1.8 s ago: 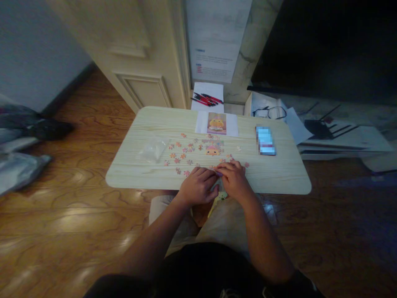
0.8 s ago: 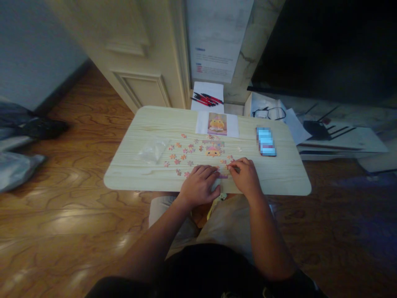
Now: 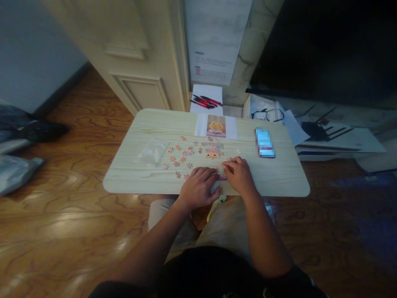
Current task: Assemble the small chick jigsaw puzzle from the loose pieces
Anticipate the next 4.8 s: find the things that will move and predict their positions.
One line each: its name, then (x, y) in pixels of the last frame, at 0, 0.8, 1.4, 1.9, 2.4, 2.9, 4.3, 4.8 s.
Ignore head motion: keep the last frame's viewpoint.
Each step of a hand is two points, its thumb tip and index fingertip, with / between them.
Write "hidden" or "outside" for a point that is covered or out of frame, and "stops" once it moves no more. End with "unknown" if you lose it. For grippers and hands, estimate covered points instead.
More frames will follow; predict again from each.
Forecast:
small pink puzzle piece: hidden hidden hidden hidden (229, 156) (234, 162) (234, 176) (229, 169)
left hand: (219, 189)/(221, 178) (216, 181)/(219, 169) (213, 177)/(215, 162) (214, 177)/(214, 163) (213, 177)/(215, 164) (214, 177)/(215, 164) (215, 181)/(217, 173) (215, 180)/(217, 172)
right hand: (226, 166)/(222, 163) (239, 163)/(233, 161) (234, 163)/(230, 161) (233, 164)/(232, 163) (230, 158)/(228, 158) (235, 165)/(233, 164) (235, 177)/(234, 177) (231, 173)/(228, 172)

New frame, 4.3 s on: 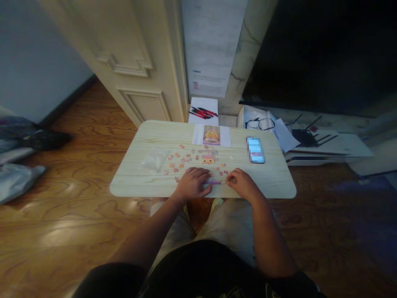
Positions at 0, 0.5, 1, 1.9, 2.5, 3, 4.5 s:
small purple puzzle piece: hidden hidden hidden hidden (192, 154) (189, 157) (185, 160)
left hand: (210, 186)/(212, 178) (210, 184)/(212, 177) (193, 184)/(196, 177) (192, 170)/(192, 162) (188, 172)/(189, 165) (177, 176)/(179, 175) (169, 173)/(172, 172)
right hand: (228, 182)/(227, 181) (224, 178)/(222, 177) (201, 163)/(198, 163) (201, 148)/(196, 150) (192, 155)/(192, 155) (192, 158)/(189, 159) (188, 160)/(185, 161)

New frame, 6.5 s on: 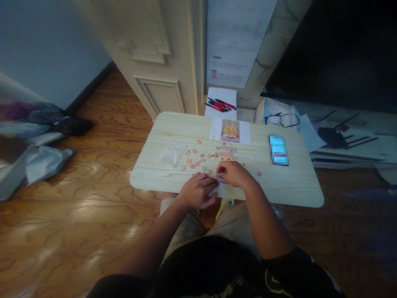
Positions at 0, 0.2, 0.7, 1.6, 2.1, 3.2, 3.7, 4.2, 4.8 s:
left hand: (216, 195)/(220, 185) (216, 195)/(220, 185) (216, 195)/(220, 186) (216, 194)/(220, 185) (216, 195)/(220, 185) (215, 193)/(221, 182) (216, 194)/(223, 182) (216, 195)/(223, 182) (213, 193)/(208, 192)
right hand: (221, 174)/(219, 174) (221, 174)/(219, 175) (220, 175)/(218, 173) (221, 175)/(220, 174) (221, 175)/(219, 176) (237, 178)/(228, 174) (240, 174)/(235, 171) (232, 173)/(231, 172) (218, 167)/(214, 164)

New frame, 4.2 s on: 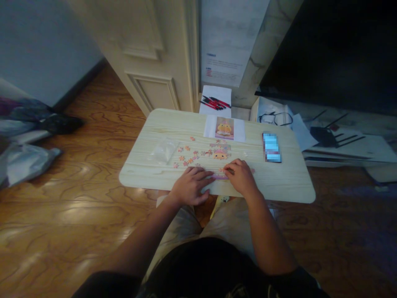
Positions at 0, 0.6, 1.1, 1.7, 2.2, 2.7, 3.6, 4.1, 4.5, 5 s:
small pink puzzle piece: hidden hidden (201, 157) (230, 163) (220, 144) (220, 148) (223, 150) hidden hidden hidden
left hand: (209, 192)/(216, 180) (206, 190)/(201, 190) (206, 190)/(200, 192) (205, 189)/(200, 191) (224, 179)/(225, 161) (223, 177)/(222, 159) (209, 163)/(210, 159) (205, 167)/(207, 165) (207, 166)/(209, 164) (205, 169)/(206, 158)
right hand: (226, 170)/(224, 170) (211, 164)/(207, 161) (201, 160)/(199, 159) (233, 164)/(229, 163) (223, 145)/(219, 145) (222, 146)/(218, 146) (226, 149)/(224, 151) (227, 160)/(224, 155) (228, 161)/(223, 157) (225, 169)/(220, 161)

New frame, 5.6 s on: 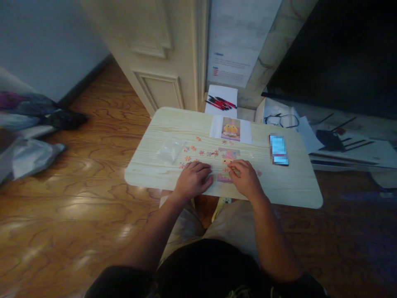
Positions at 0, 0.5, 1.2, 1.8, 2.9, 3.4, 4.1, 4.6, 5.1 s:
small pale lilac puzzle piece: hidden hidden (210, 166) (238, 153) (225, 150) (224, 153) hidden hidden hidden
left hand: (211, 177)/(213, 174) (203, 172)/(201, 175) (198, 170)/(200, 166) (224, 177)/(228, 168) (228, 180)/(228, 167) (222, 178)/(221, 178) (187, 159)/(191, 161) (203, 168)/(205, 164) (189, 166)/(190, 162)
right hand: (231, 170)/(227, 167) (211, 154)/(208, 152) (211, 169)/(209, 166) (237, 154)/(237, 152) (227, 150)/(225, 150) (224, 154)/(223, 154) (203, 166)/(203, 164) (209, 170)/(205, 171) (216, 170)/(214, 170)

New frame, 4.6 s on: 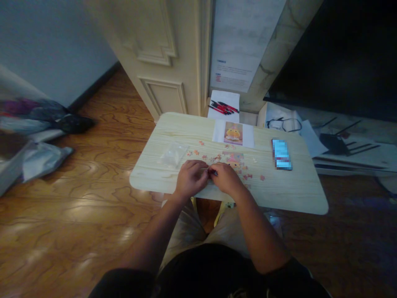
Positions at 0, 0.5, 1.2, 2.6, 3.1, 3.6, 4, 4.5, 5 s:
small pink and orange puzzle piece: hidden hidden hidden (247, 177) (247, 177) (247, 177) (246, 177) (246, 171) (246, 169)
left hand: (206, 172)/(208, 168) (192, 170)/(193, 166) (194, 193)/(191, 169) (200, 171)/(200, 169) (226, 200)/(233, 195) (234, 203)/(241, 196) (234, 203)/(243, 194) (239, 199)/(241, 183) (243, 203)/(243, 180)
right hand: (212, 174)/(208, 175) (220, 175)/(217, 174) (210, 189)/(206, 173) (263, 179)/(259, 177) (253, 186)/(249, 183) (252, 185)/(248, 182) (250, 181)/(247, 178) (249, 175)/(244, 172) (251, 173)/(244, 167)

